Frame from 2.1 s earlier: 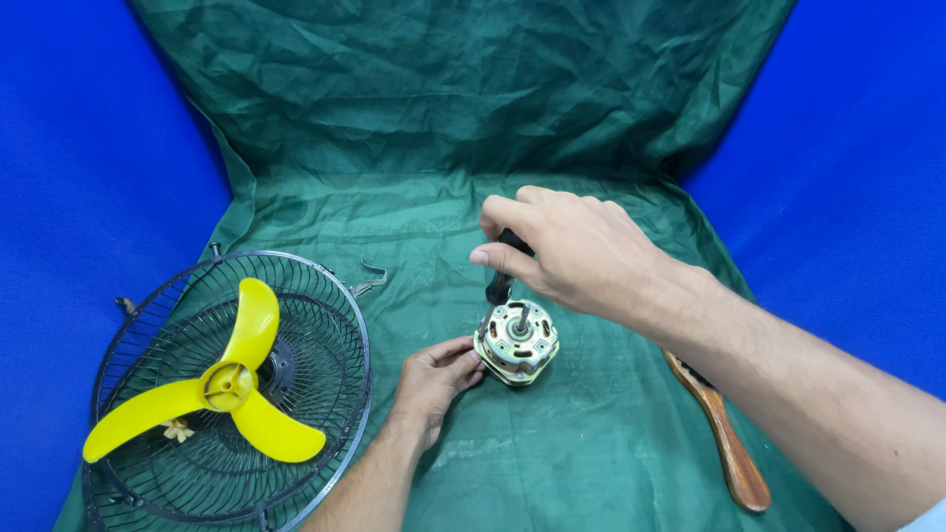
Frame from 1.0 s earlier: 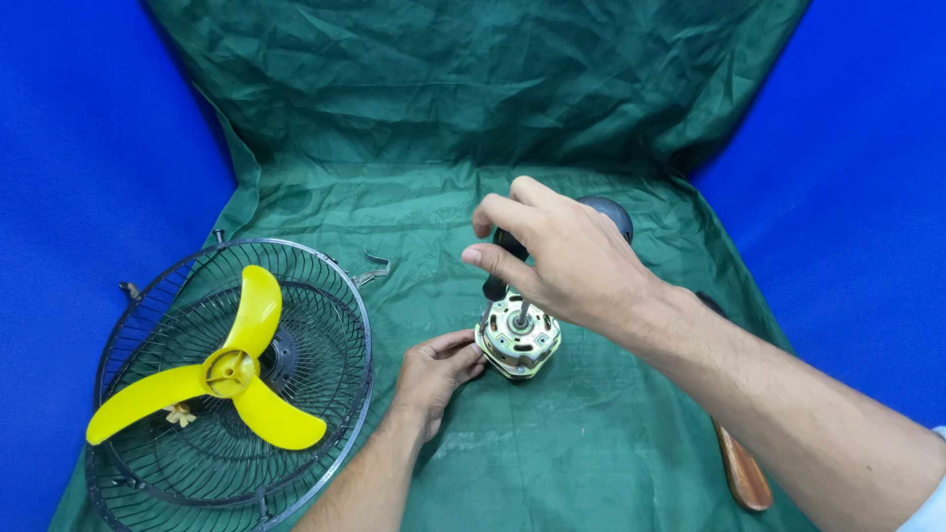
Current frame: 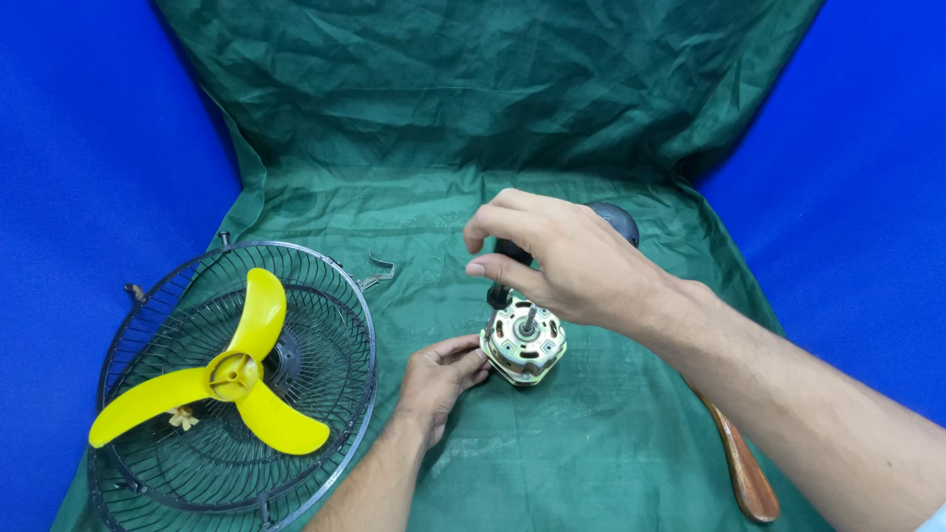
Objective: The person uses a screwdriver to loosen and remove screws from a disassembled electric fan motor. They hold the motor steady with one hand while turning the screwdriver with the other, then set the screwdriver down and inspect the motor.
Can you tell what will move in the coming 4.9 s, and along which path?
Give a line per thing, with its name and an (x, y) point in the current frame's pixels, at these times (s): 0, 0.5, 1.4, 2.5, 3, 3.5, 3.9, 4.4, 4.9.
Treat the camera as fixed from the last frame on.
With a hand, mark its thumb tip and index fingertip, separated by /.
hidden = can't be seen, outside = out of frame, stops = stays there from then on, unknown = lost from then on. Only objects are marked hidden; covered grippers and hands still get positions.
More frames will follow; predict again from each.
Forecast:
right hand: (477, 271)/(477, 241) (478, 273)/(485, 244) (492, 249)/(492, 242) (484, 255)/(507, 222) (492, 250)/(512, 222) (481, 260)/(504, 240) (493, 260)/(475, 228) (490, 257)/(480, 231) (491, 265)/(489, 232)

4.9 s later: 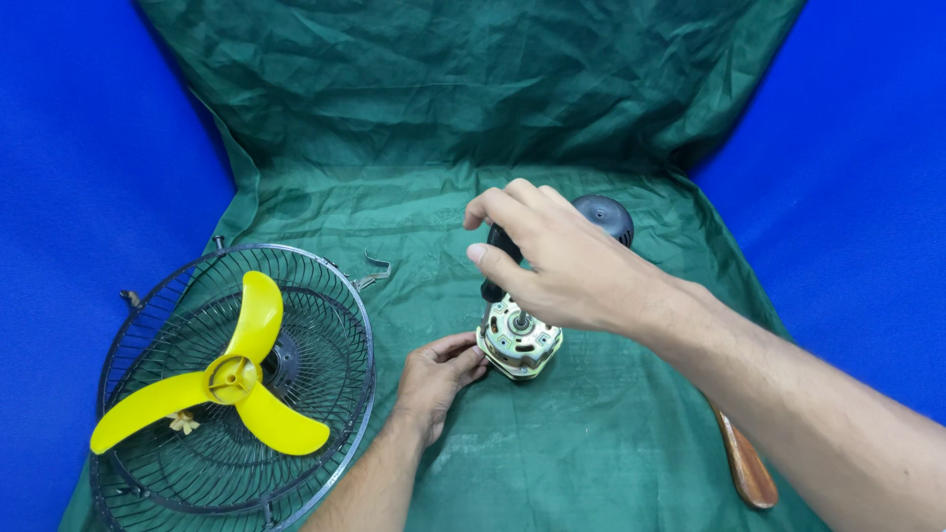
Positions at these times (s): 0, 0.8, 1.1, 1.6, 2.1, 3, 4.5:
right hand: (481, 261)/(479, 227) (478, 251)/(462, 214) (471, 254)/(490, 225) (478, 256)/(494, 234) (474, 291)/(451, 254) (484, 262)/(481, 231) (482, 249)/(463, 225)

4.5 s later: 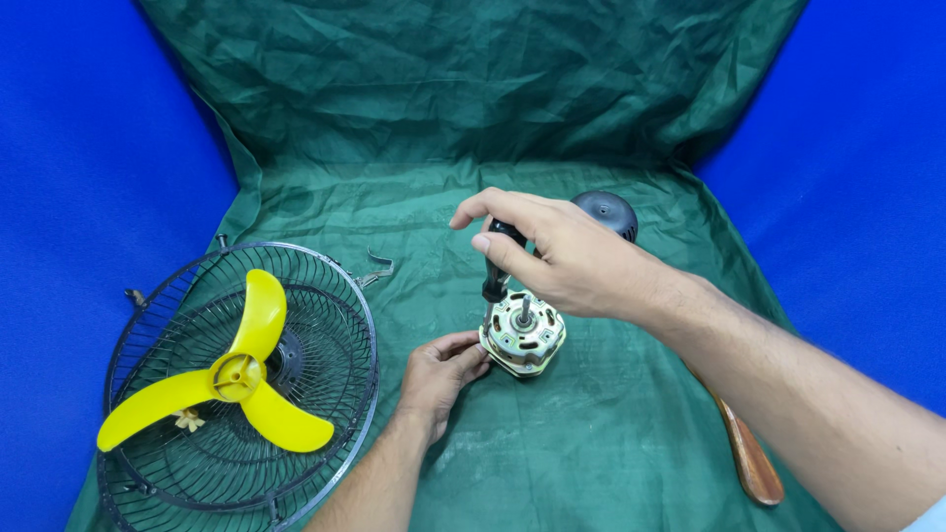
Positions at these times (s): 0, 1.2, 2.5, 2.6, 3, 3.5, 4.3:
right hand: (481, 247)/(462, 224) (458, 235)/(461, 245) (484, 244)/(455, 212) (484, 246)/(462, 204) (476, 252)/(463, 209) (484, 251)/(476, 201) (509, 213)/(487, 182)

